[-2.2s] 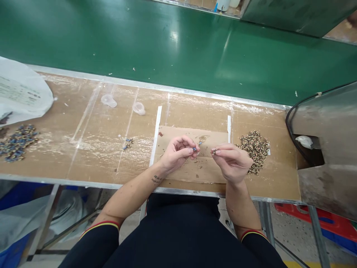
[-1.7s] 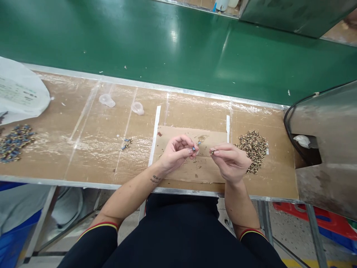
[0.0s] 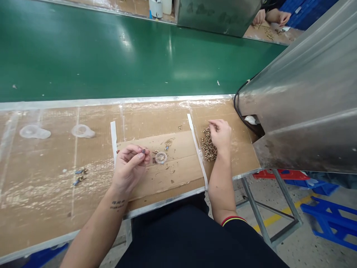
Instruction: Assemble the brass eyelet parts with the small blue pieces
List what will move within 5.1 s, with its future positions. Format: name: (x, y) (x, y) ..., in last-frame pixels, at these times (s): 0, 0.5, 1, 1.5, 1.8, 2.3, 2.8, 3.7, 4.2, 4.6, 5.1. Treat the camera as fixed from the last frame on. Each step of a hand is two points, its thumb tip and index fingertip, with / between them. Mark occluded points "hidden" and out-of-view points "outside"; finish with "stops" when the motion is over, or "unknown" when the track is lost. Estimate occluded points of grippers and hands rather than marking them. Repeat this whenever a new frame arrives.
small blue piece: (143, 151) (146, 152) (149, 154) (159, 158) (160, 158) (161, 160) (162, 163) (163, 162) (161, 164) (125, 160) (78, 179)
brass eyelet part: hidden hidden (210, 127) (173, 149) (166, 157) (165, 158) (165, 161) (166, 161) (164, 162) (129, 158) (83, 176)
left hand: (147, 156)/(140, 153) (149, 155)/(142, 153) (151, 156)/(145, 155) (160, 159)/(159, 157) (160, 161)/(160, 159) (163, 162)/(159, 159) (161, 164)/(157, 171) (166, 168)/(163, 158) (162, 165)/(166, 165) (123, 165)/(129, 162) (78, 181)/(79, 187)
right hand: (208, 125)/(203, 123) (209, 130)/(205, 129) (211, 127)/(208, 126) (174, 152)/(174, 149) (166, 159)/(169, 156) (164, 161)/(165, 160) (164, 163)/(164, 164) (165, 164)/(165, 163) (165, 162)/(160, 163) (180, 150)/(173, 143) (158, 155)/(153, 158)

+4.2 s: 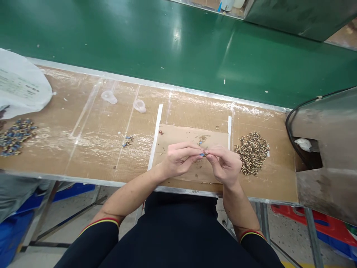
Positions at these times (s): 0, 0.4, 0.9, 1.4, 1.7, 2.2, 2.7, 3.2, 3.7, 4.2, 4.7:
small blue piece: (202, 156) (173, 140) (128, 142) hidden hidden hidden hidden hidden hidden hidden hidden
brass eyelet part: (205, 154) (177, 139) (131, 141) hidden hidden hidden hidden hidden hidden hidden hidden
wooden toothpick: hidden hidden hidden hidden hidden (203, 149) (210, 156) (205, 172) (183, 191) (168, 188) (166, 183)
left hand: (202, 156)/(207, 157) (170, 144)/(175, 143) (127, 144)/(126, 149) (124, 159)/(125, 163) (129, 164)/(129, 169) (140, 169)/(142, 171) (160, 174)/(162, 173) (161, 175)/(158, 176) (160, 175)/(159, 177) (161, 174)/(160, 173) (157, 176)/(158, 172)
right hand: (206, 155)/(201, 154) (223, 148)/(219, 139) (194, 146)/(187, 147) (193, 146)/(189, 148) (193, 145)/(187, 147) (204, 150)/(203, 151) (215, 157)/(215, 158) (209, 175)/(209, 174) (187, 194)/(185, 195) (170, 193)/(163, 197) (169, 190)/(164, 190)

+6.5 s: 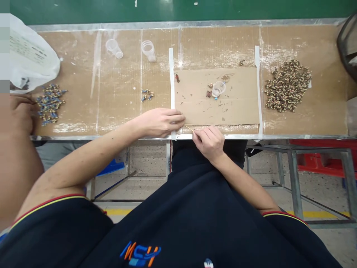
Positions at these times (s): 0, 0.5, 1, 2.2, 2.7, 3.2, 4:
wooden toothpick: (191, 130) (191, 126) (191, 125) (236, 136) (225, 133) (234, 138) (225, 130)
left hand: (174, 128)/(183, 128) (173, 127)/(183, 129) (174, 127)/(182, 130) (203, 125)/(201, 126) (211, 126)/(204, 126) (217, 121)/(208, 126) (217, 121)/(210, 124)
right hand: (195, 130)/(196, 137) (197, 128)/(198, 135) (196, 128)/(198, 135) (241, 140)/(241, 146) (230, 136)/(231, 144) (239, 141)/(238, 149) (232, 133)/(229, 142)

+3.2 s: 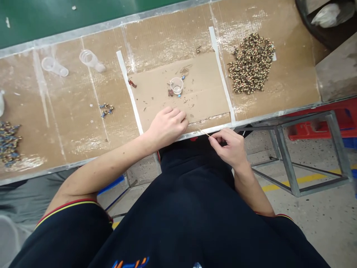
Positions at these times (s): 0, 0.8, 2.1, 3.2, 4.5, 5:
wooden toothpick: (206, 133) (197, 127) (197, 128) (199, 124) (211, 132) (206, 125)
left hand: (185, 120)/(179, 126) (185, 120)/(181, 123) (192, 129)/(186, 126) (186, 130)/(186, 125) (195, 136)/(189, 141) (185, 126)/(177, 135)
right hand: (211, 136)/(213, 144) (204, 129)/(203, 137) (202, 128)/(201, 135) (204, 125)/(203, 129) (213, 134)/(212, 139) (207, 127)/(209, 127)

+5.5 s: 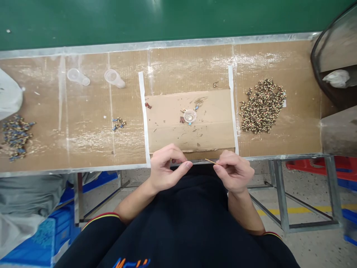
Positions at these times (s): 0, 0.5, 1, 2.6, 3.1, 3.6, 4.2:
wooden toothpick: (212, 162) (208, 163) (208, 165) hidden hidden hidden (305, 196)
left hand: (192, 160)/(186, 166) (194, 157)/(194, 159) (195, 158)/(194, 160) unknown
right hand: (213, 163)/(214, 166) (211, 165)/(212, 172) (210, 166)/(212, 175) unknown

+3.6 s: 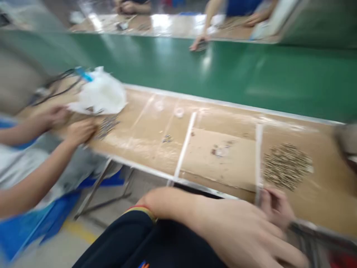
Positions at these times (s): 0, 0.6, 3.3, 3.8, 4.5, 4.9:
white tissue sheet: hidden hidden (262, 152) (253, 155) (260, 197) outside
left hand: (260, 264)/outside outside unknown

